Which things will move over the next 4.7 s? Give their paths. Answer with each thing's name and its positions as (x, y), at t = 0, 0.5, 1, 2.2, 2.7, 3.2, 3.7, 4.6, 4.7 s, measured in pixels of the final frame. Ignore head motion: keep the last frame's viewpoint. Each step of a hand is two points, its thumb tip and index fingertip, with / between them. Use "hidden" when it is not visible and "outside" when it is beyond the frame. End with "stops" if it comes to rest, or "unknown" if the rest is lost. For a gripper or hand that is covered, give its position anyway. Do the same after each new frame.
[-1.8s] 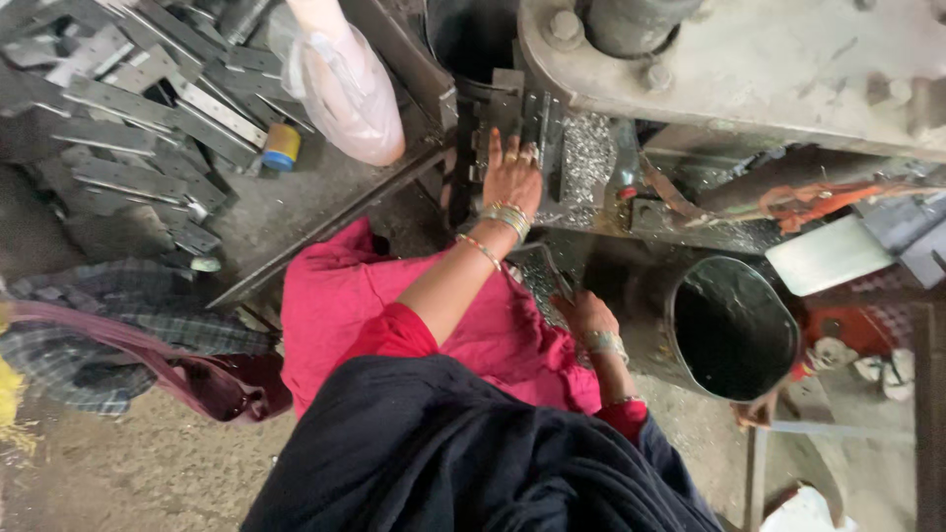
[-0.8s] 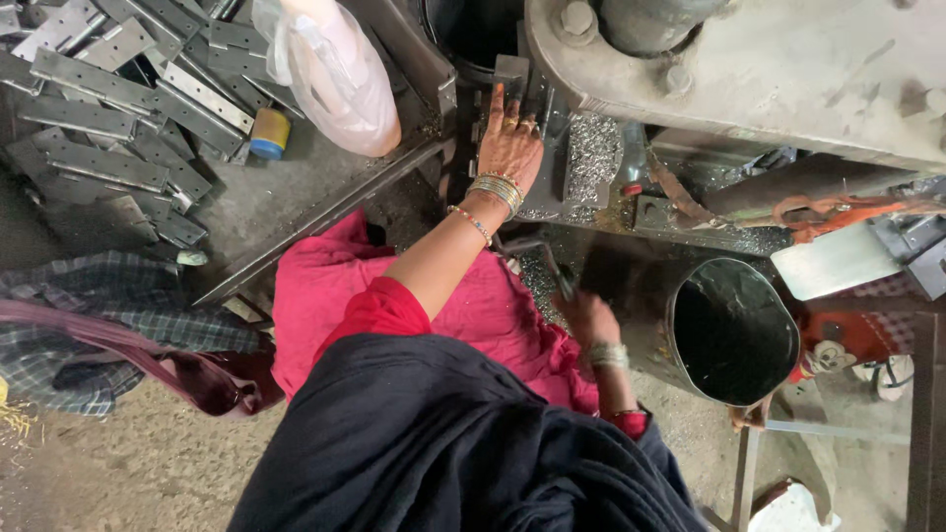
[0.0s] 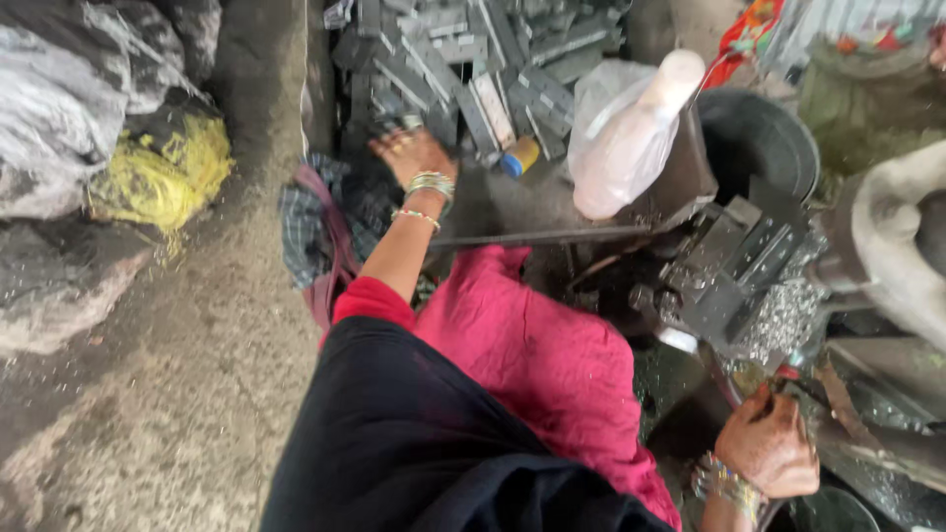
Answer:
metal lever with reddish handle: (727, 387) (741, 392) (731, 390) (734, 434) (712, 403) (678, 414) (670, 428) (669, 416) (662, 422)
steel hinge: hidden hidden (485, 188) (652, 387) (691, 298) (698, 309) (718, 286) (742, 255) (750, 247)
left hand: (449, 157)/(419, 134) (482, 184)/(470, 151) (476, 213)/(478, 191) (639, 357)/(641, 352) (669, 326)/(675, 313) (683, 329)/(695, 310) (703, 315)/(700, 297) (731, 278)/(725, 268) (737, 276)/(731, 267)
right hand: (760, 401)/(766, 413) (771, 404)/(777, 414) (767, 396)/(775, 409) (738, 427)/(778, 415) (715, 408)/(729, 406) (669, 425)/(687, 432) (671, 425)/(684, 442) (663, 429)/(681, 444) (650, 435)/(666, 450)

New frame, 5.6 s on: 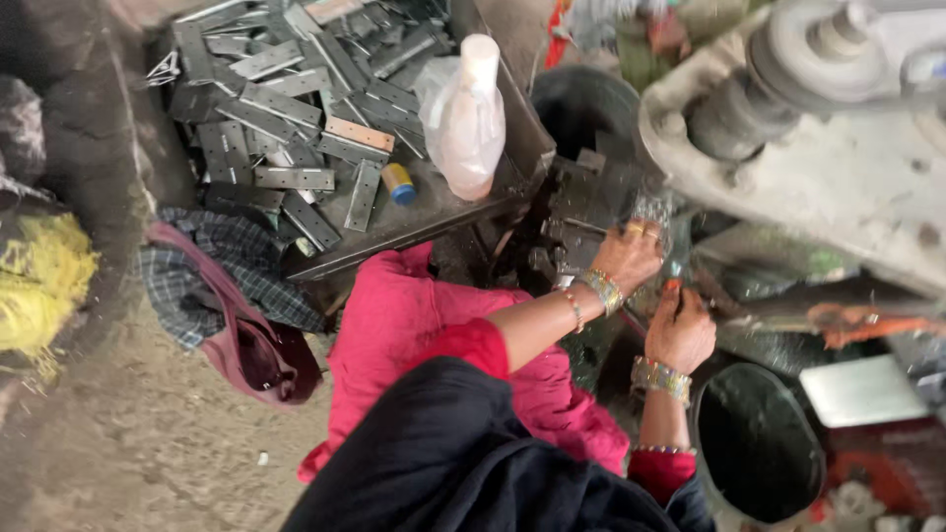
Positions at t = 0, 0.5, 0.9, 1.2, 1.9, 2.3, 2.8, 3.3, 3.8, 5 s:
metal lever with reddish handle: (639, 319) (646, 314) (606, 352) (628, 318) (617, 352) (617, 357) (605, 363) (625, 343) (622, 330) (628, 317)
steel hinge: (639, 214) (610, 249) (609, 237) (616, 227) (621, 228) (622, 217) (619, 209) (639, 181) (627, 196) hidden
left hand: (639, 262)/(638, 249) (599, 275)/(602, 264) (602, 265)/(604, 252) (605, 263)/(606, 250) (614, 265)/(610, 255) (613, 262)/(601, 263) (613, 241)/(607, 237) (635, 211)/(625, 211) (616, 231)/(611, 220) (383, 188)/(374, 184)
right hand: (672, 291)/(677, 297) (675, 290)/(687, 295) (609, 366)/(621, 376) (629, 339)/(648, 347) (607, 364)/(624, 376) (609, 364)/(627, 374) (596, 367)/(615, 379) (612, 359)/(630, 377) (619, 347)/(639, 360) (647, 309)/(663, 311)

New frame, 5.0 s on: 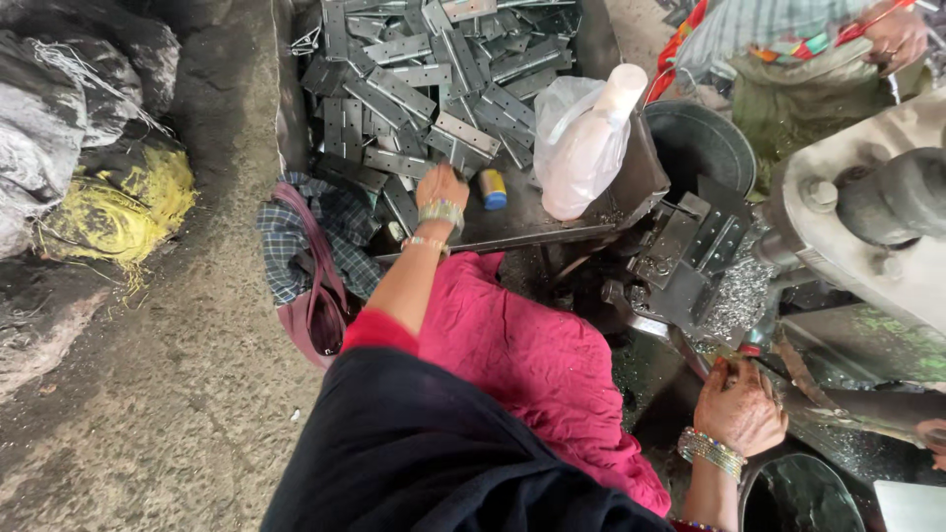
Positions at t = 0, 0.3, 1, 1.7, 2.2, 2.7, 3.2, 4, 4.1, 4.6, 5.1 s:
metal lever with reddish handle: (698, 366) (725, 402) (703, 364) (652, 412) (666, 410) (663, 413) (658, 416) (652, 403) (664, 390) (664, 396) (673, 393)
steel hinge: (448, 174) (606, 308) (691, 321) (711, 283) (719, 278) (719, 280) (722, 282) (722, 279) (734, 265) (734, 266) (736, 256)
left hand: (462, 182)/(454, 176) (576, 317)/(585, 295) (655, 301)/(665, 282) (668, 311)/(678, 289) (681, 304)/(680, 287) (682, 304)/(675, 291) (679, 305)/(668, 300) (678, 302)/(667, 294) (680, 298)/(677, 287) (685, 285)/(680, 276) (695, 268)/(691, 258)
right hand: (718, 362)/(736, 367) (590, 350)/(631, 315) (705, 369)/(738, 349) (641, 412)/(657, 424) (659, 402)/(673, 418) (655, 404)/(666, 421) (654, 401)/(667, 418) (651, 412)/(662, 427) (655, 410)/(667, 424) (656, 399)/(669, 415) (663, 404)/(678, 415)

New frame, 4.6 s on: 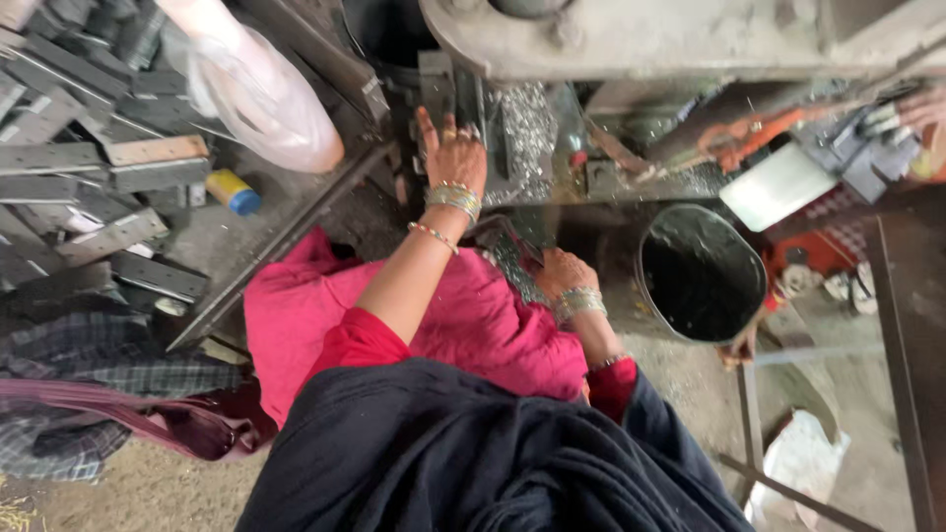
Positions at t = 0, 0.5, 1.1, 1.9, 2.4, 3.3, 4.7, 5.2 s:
metal lever with reddish handle: (529, 251) (532, 243) (527, 270) (549, 243) (531, 232) (528, 265) (525, 275) (404, 264)
steel hinge: (470, 112) (471, 101) (460, 91) hidden hidden hidden hidden hidden
steel hinge: hidden hidden hidden (506, 116) (481, 161) (469, 132) (462, 98) hidden
left hand: (475, 148)/(470, 142) (475, 126)/(469, 118) (471, 117)/(469, 103) (513, 159)/(514, 145) (481, 199)/(480, 184) (477, 165)/(472, 147) (475, 115)/(465, 107) (370, 241)/(372, 213)
right hand: (525, 259)/(547, 262) (532, 259)/(552, 257) (520, 276)/(543, 278) (571, 182)/(573, 189) (543, 189)/(560, 197) (526, 266)/(549, 267) (526, 277)/(545, 277) (514, 275)/(513, 236)

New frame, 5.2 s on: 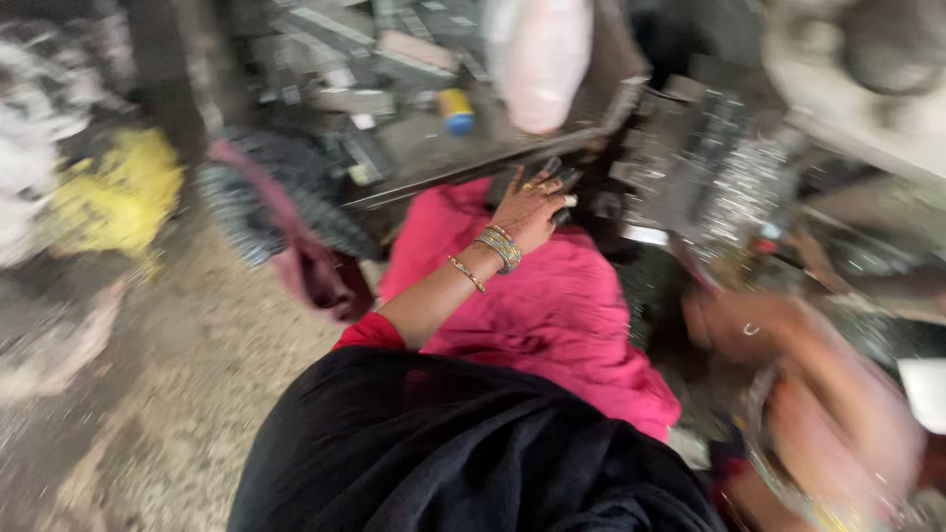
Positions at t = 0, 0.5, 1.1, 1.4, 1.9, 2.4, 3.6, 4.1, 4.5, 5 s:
metal lever with reddish handle: (701, 276) (701, 276) (701, 276) (701, 276) (701, 276) (753, 261) (734, 307) (724, 318) (727, 295) (843, 313)
steel hinge: (352, 102) (352, 102) (396, 76) (383, 71) (602, 218) (683, 216) (739, 165) (745, 146) (741, 135) hidden
left hand: (552, 217)/(570, 194) (413, 145)/(399, 113) (424, 105)/(423, 91) (419, 92)/(418, 87) (601, 219)/(616, 201) (659, 183)/(662, 174) (701, 202)/(698, 182) (702, 187)/(707, 168) (708, 154)/(704, 143) (675, 198)/(699, 161)
right hand: (732, 330)/(754, 295) (676, 346)/(690, 315) (647, 284)/(662, 249) (687, 298)/(715, 258) (596, 250)/(625, 211) (718, 264)/(746, 242) (705, 316)/(715, 322) (680, 321)/(700, 331) (691, 324)/(696, 330) (699, 284)/(701, 297)

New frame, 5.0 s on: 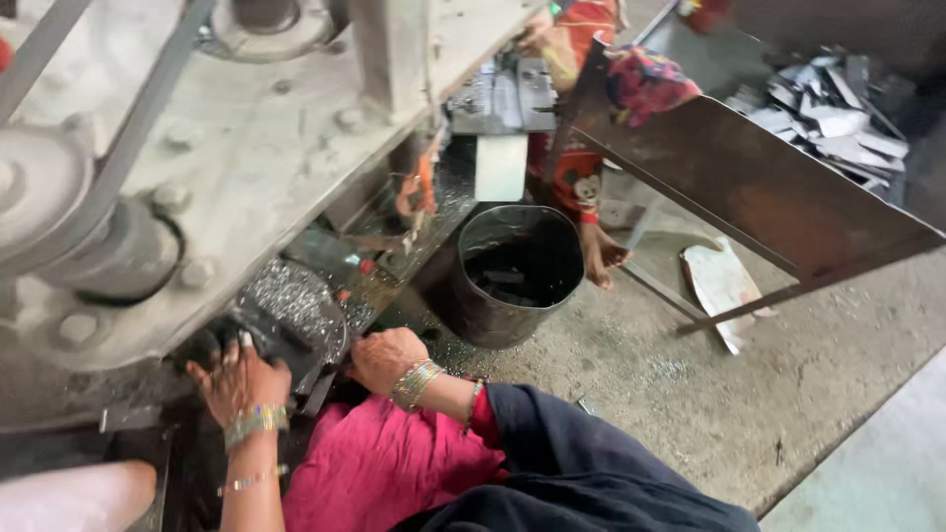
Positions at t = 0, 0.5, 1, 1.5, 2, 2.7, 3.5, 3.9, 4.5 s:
metal lever with reddish handle: (337, 369) (342, 372) (316, 395) (320, 409) (359, 394) (358, 394) (358, 394) (357, 402) (351, 386)
steel hinge: hidden (249, 348) (261, 347) (267, 345) (264, 337) (268, 337) (249, 328) (245, 338) (235, 319)
left hand: (276, 362)/(245, 336) (258, 366)/(250, 365) (315, 367)/(288, 353) (298, 364)/(277, 348) (295, 364)/(271, 346) (287, 352)/(271, 341) (278, 352)/(256, 338) (280, 353)/(265, 346) (277, 351)/(269, 349)
right hand: (357, 367)/(373, 361) (315, 344)/(329, 334) (331, 331)/(345, 319) (370, 365)/(387, 344) (388, 366)/(409, 350) stops

